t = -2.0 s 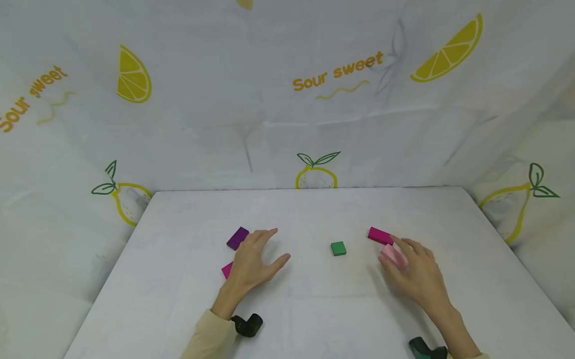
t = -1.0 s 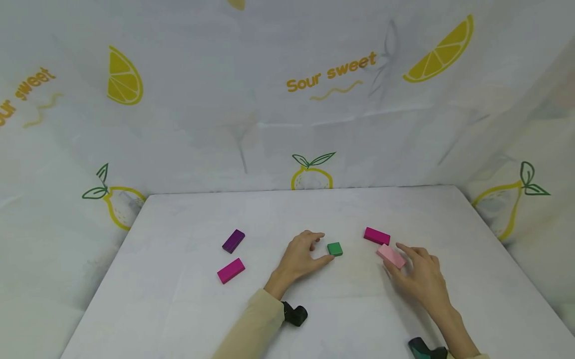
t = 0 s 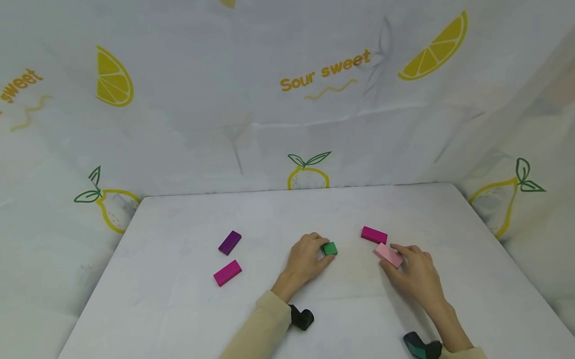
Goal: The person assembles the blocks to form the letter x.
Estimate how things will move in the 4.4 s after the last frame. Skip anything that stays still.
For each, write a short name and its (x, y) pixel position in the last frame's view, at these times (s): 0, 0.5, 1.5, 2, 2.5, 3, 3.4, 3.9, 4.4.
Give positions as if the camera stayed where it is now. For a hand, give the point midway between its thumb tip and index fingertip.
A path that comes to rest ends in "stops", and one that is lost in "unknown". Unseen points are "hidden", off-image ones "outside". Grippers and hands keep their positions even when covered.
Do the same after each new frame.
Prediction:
small green square block: (329, 248) (312, 246) (299, 247) stops
light pink rectangular block: (388, 255) (388, 255) (385, 258) (382, 259) (377, 261) (367, 261) (356, 261) (340, 262) (327, 262)
left hand: (338, 251) (320, 248) (309, 246) stops
right hand: (396, 257) (396, 259) (391, 262) (388, 262) (383, 264) (371, 264) (362, 264) (346, 265) (332, 266)

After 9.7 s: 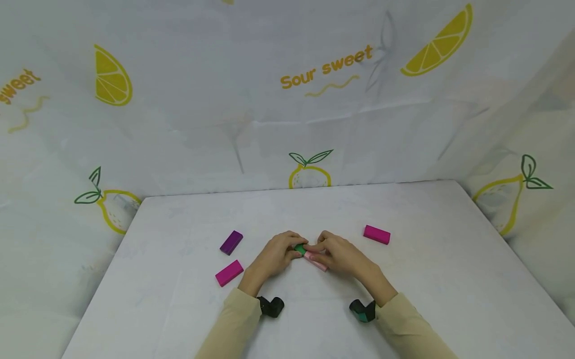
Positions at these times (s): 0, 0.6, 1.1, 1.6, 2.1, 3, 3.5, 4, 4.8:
magenta rectangular block: (229, 273) (229, 273) (229, 273) (231, 270) (230, 271) (244, 266) (270, 263) (286, 263) (291, 260)
left hand: (312, 250) (293, 244) (256, 262) (244, 269) (243, 271) (255, 269) (279, 265) (296, 264) (302, 261)

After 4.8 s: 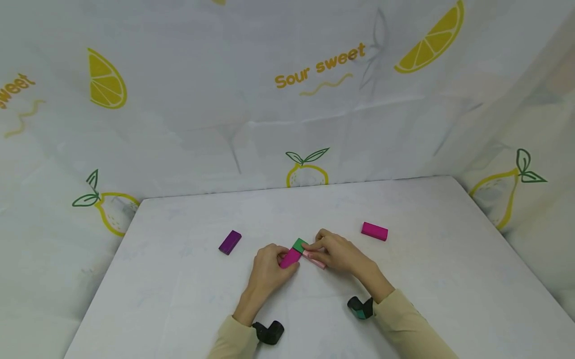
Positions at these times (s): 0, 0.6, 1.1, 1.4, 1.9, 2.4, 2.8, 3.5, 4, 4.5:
left hand: (300, 260) (301, 258) (303, 257) (310, 257) (311, 257) (309, 248) stops

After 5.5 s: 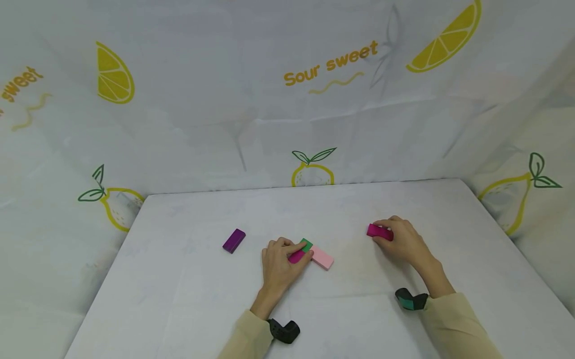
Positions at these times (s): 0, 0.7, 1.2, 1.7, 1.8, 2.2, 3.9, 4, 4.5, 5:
magenta rectangular block: (379, 232) (365, 230) (346, 231) (330, 232) (328, 232) hidden (312, 237) stops
right hand: (382, 234) (369, 233) (351, 233) (336, 234) (334, 235) unknown

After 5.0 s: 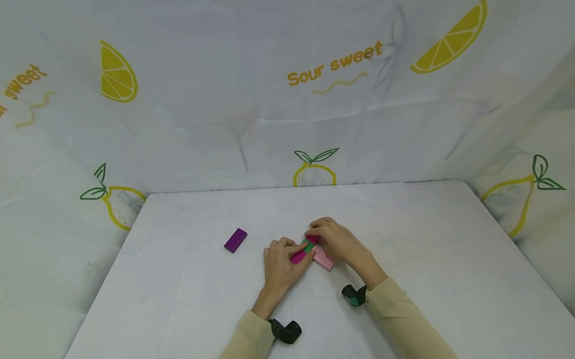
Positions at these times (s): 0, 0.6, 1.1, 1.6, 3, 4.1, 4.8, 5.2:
purple rectangular block: (235, 240) (235, 240) (235, 240) (235, 240) (235, 240) (235, 240) (237, 240) (251, 233)
left hand: (318, 249) (318, 248) (318, 249) (318, 248) (312, 249) (238, 236) (245, 242) (259, 234)
right hand: (322, 238) (319, 240) (320, 246) stops

